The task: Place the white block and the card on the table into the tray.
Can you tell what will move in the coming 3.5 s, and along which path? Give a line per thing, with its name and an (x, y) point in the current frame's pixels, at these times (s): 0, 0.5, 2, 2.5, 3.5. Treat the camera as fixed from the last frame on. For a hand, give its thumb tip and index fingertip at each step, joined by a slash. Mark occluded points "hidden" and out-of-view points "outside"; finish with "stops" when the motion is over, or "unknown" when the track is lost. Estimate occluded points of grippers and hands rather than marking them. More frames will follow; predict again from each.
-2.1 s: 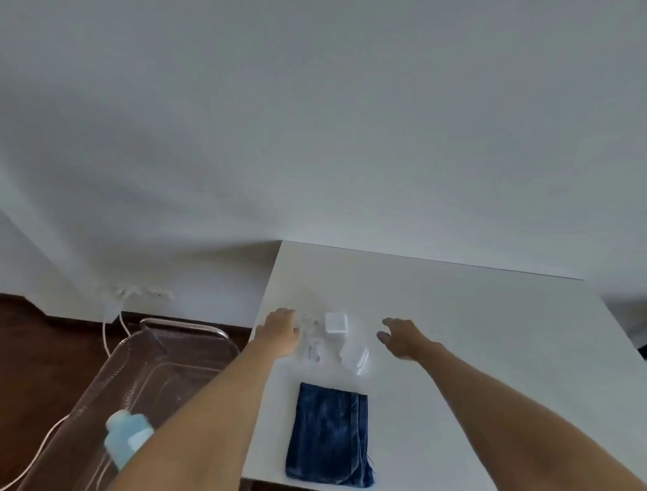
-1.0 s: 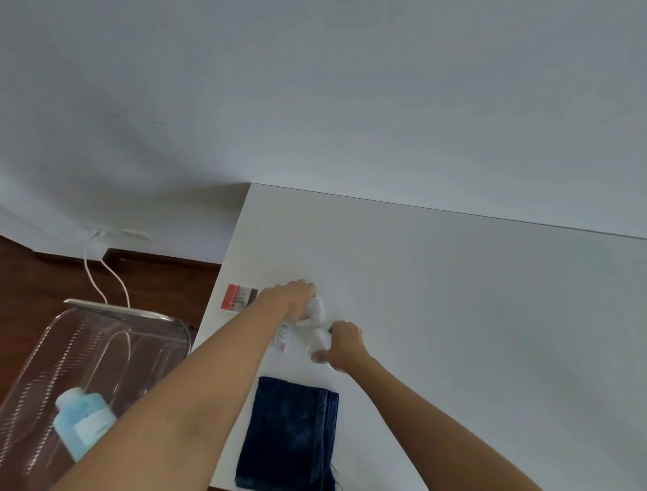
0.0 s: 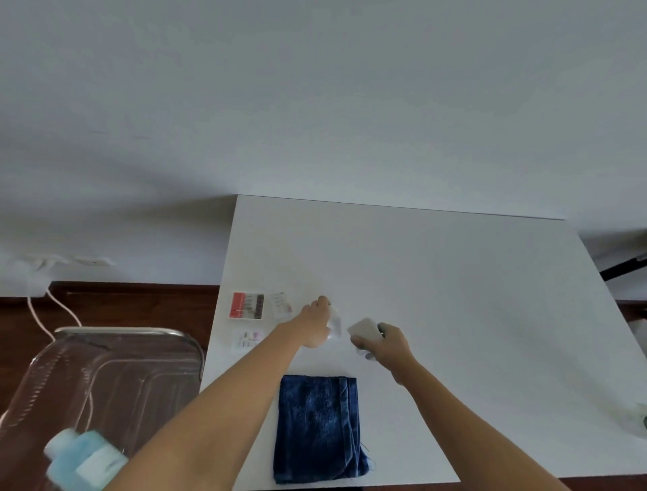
white block: (333, 324) (191, 331) (94, 364) stops
white block: (365, 332) (238, 317) (126, 360) stops
left hand: (324, 325)/(326, 306) (182, 333)/(188, 328) (76, 363)/(90, 359) (76, 375)/(94, 370) (253, 314)/(246, 289)
right hand: (351, 339)/(365, 341) (235, 315)/(230, 311) (138, 363)/(145, 361) (148, 378)/(155, 362) (271, 310)/(286, 294)

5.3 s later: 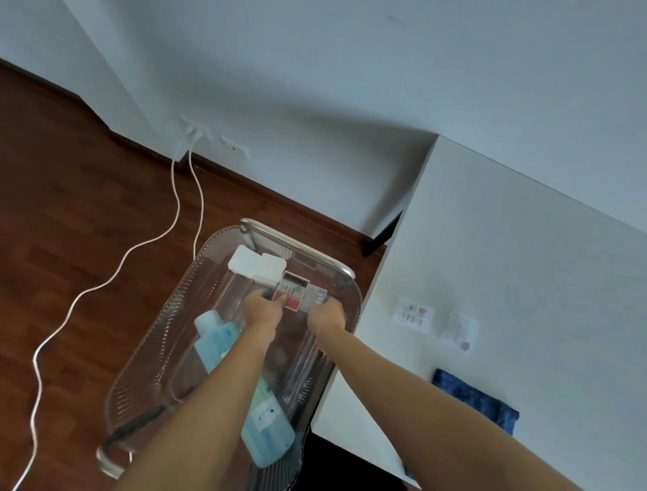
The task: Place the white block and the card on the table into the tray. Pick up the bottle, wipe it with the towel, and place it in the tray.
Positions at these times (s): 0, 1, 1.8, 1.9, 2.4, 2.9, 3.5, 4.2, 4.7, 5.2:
small clear case with colorful print: (413, 315) (420, 317) (287, 310) (283, 307) (288, 294) (290, 292) stops
small clear card case: (460, 331) (465, 333) (341, 306) (322, 308) (315, 299) stops
light blue plastic bottle: (248, 390) (248, 390) (248, 390) (248, 390) (248, 390) (248, 390) (248, 390) (244, 391) (188, 364) (191, 364)
left hand: (283, 299)/(275, 292) (422, 325)/(420, 303) (289, 314)/(277, 303) (285, 312)/(271, 304) (287, 290)/(282, 288) (291, 294)/(284, 289) (201, 384)/(185, 375) (229, 384)/(216, 371) (172, 387)/(156, 357) (167, 386)/(157, 358)
right hand: (314, 305)/(314, 303) (455, 340)/(474, 316) (337, 315)/(343, 290) (322, 314)/(332, 291) (319, 303)/(326, 305) (320, 307)/(323, 307) (272, 365)/(276, 355) (259, 380)/(260, 368) (225, 362)/(217, 336) (236, 371)/(223, 346)

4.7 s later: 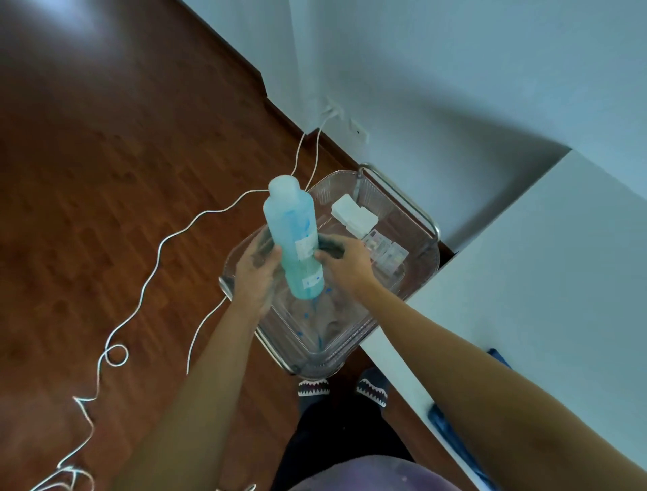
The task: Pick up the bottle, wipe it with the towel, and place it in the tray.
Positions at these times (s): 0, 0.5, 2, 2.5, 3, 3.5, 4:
dark blue towel: (465, 425) (465, 425) (481, 427) (368, 344) (284, 273) (302, 245) (304, 253)
left hand: (284, 246)/(278, 227) (276, 252)/(274, 233) (462, 405)/(459, 395) (332, 300)/(330, 291) (291, 195)/(299, 208) (294, 204)/(297, 217) (289, 202)/(294, 217)
right hand: (317, 256)/(317, 238) (320, 269)/(316, 249) (491, 406)/(494, 417) (378, 312)/(375, 319) (314, 254)/(305, 251) (310, 216)/(296, 218) (294, 249)/(309, 244)

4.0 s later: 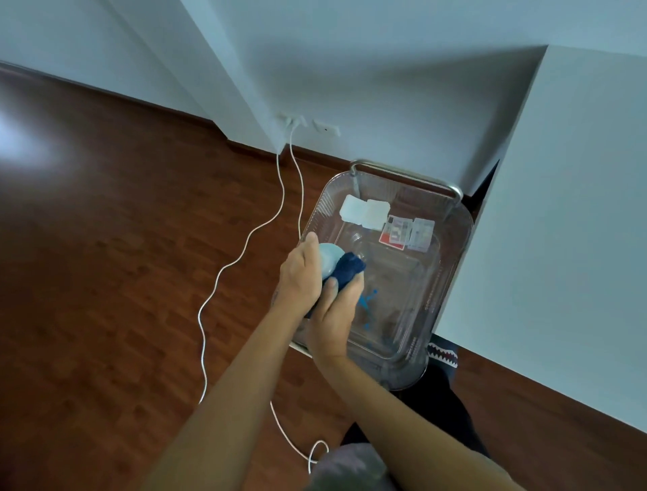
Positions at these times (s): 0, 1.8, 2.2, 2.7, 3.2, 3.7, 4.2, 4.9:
light blue plastic bottle: (329, 261) hidden hidden hidden (293, 306) (290, 299) (298, 284) (307, 267)
dark blue towel: (344, 273) hidden hidden (364, 267) (369, 304) (339, 284) (357, 294) (379, 307)

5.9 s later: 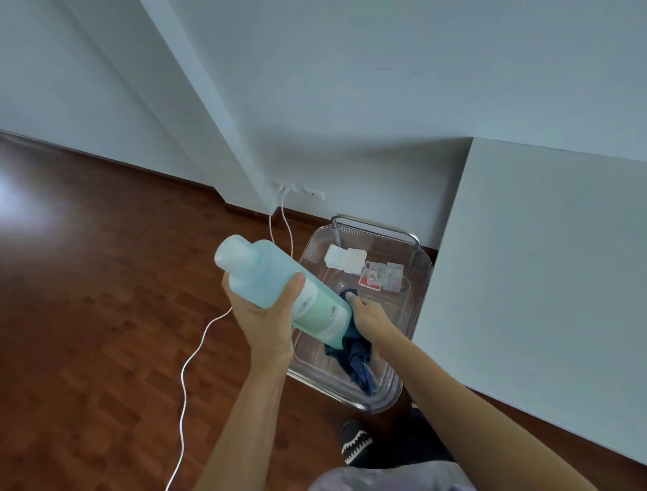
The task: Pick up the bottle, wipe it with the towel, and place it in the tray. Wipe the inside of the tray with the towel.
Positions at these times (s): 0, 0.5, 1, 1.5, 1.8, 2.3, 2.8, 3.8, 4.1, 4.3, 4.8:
light blue plastic bottle: (288, 294) (287, 304) (300, 274) (317, 260) stops
dark blue towel: (354, 349) (343, 357) (378, 334) (376, 316) (366, 311) (346, 322) (352, 350) (364, 308) (373, 321) (365, 337) (377, 341)
left hand: (299, 276)/(250, 257) (298, 291)/(253, 274) (318, 263)/(272, 248) (338, 255)/(298, 237) (342, 264)/(300, 238) (290, 337)/(278, 321) (288, 339)/(277, 321) (289, 338)/(276, 322) (292, 337)/(277, 322) (292, 338)/(279, 323) (308, 332)/(296, 322)
right hand: (347, 295)/(343, 315) (353, 307)/(343, 329) (389, 301)/(393, 306) (373, 295)/(373, 297) (361, 299)/(364, 285) (331, 328)/(334, 304) (365, 378)/(337, 381) (359, 300)/(342, 296) (381, 320)/(364, 306) (383, 347)/(361, 323) (384, 333)/(368, 312)

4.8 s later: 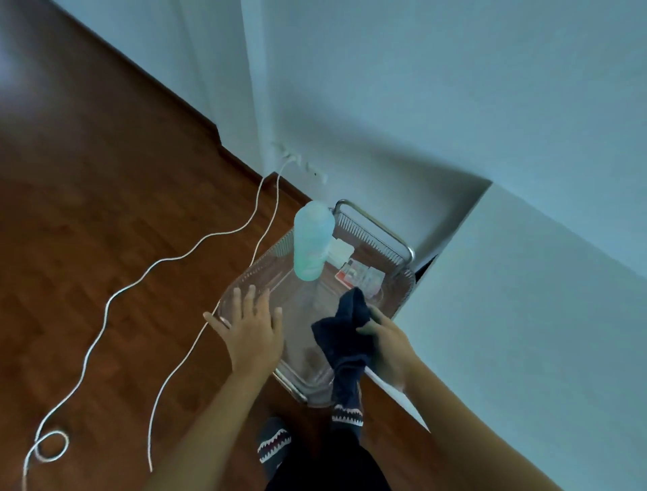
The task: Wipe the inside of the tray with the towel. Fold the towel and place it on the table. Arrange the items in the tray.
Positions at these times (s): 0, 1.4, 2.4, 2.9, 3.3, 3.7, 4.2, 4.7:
dark blue towel: (346, 339) (540, 360) (485, 391) (463, 381) (468, 383) (485, 402) stops
left hand: (276, 306)/(266, 292) (574, 305)/(592, 316) (482, 381)/(489, 374) (454, 395)/(456, 377) (455, 403)/(470, 369) (465, 434)/(484, 383) (310, 283)/(301, 280) (306, 252)/(299, 252)
right hand: (354, 333)/(345, 308) outside (578, 443)/(569, 425) (498, 405)/(502, 372) (496, 423)/(505, 382) (521, 444)/(512, 397) (381, 293)/(378, 281) (331, 249)/(323, 241)

